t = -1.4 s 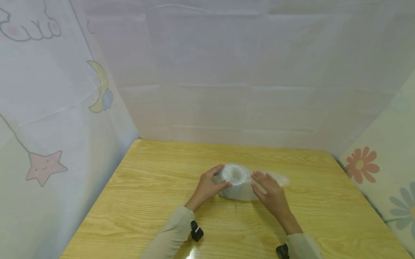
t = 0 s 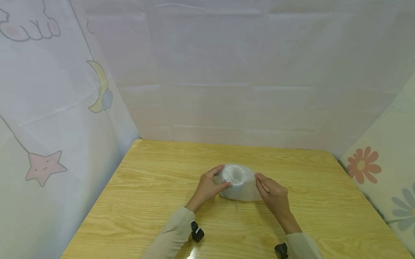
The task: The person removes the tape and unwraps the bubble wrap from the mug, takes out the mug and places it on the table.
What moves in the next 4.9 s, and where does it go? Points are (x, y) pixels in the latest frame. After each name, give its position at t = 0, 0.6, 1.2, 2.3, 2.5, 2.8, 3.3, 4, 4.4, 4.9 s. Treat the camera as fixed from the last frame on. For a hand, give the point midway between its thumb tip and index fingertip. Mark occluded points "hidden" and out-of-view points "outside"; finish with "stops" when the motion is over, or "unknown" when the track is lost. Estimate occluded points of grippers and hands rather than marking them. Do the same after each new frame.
right hand: (261, 178) (265, 177) (261, 177) (253, 179) (254, 181) (254, 182) (255, 179) (259, 175) (257, 175) (253, 177)

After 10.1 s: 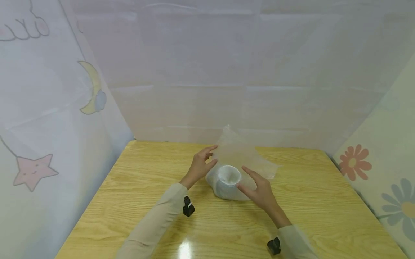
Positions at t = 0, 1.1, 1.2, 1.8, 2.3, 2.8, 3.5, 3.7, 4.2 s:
left hand: (222, 153) (220, 155) (219, 155) (217, 163) (215, 162) stops

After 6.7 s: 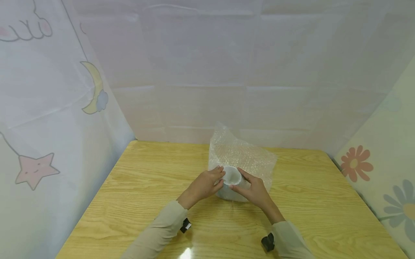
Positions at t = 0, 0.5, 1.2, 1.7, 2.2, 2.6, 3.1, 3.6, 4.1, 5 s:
left hand: (229, 177) (228, 177) (226, 174) (230, 175) (230, 175) (228, 172) (227, 171) (230, 182) (229, 177) (222, 170)

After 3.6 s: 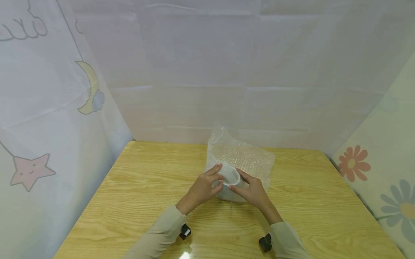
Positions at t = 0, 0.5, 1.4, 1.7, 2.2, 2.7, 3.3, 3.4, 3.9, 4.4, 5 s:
left hand: (228, 182) (227, 177) (220, 170) (217, 168) (212, 170) (209, 172) (208, 176) (208, 177) (208, 178) (209, 178) (210, 170)

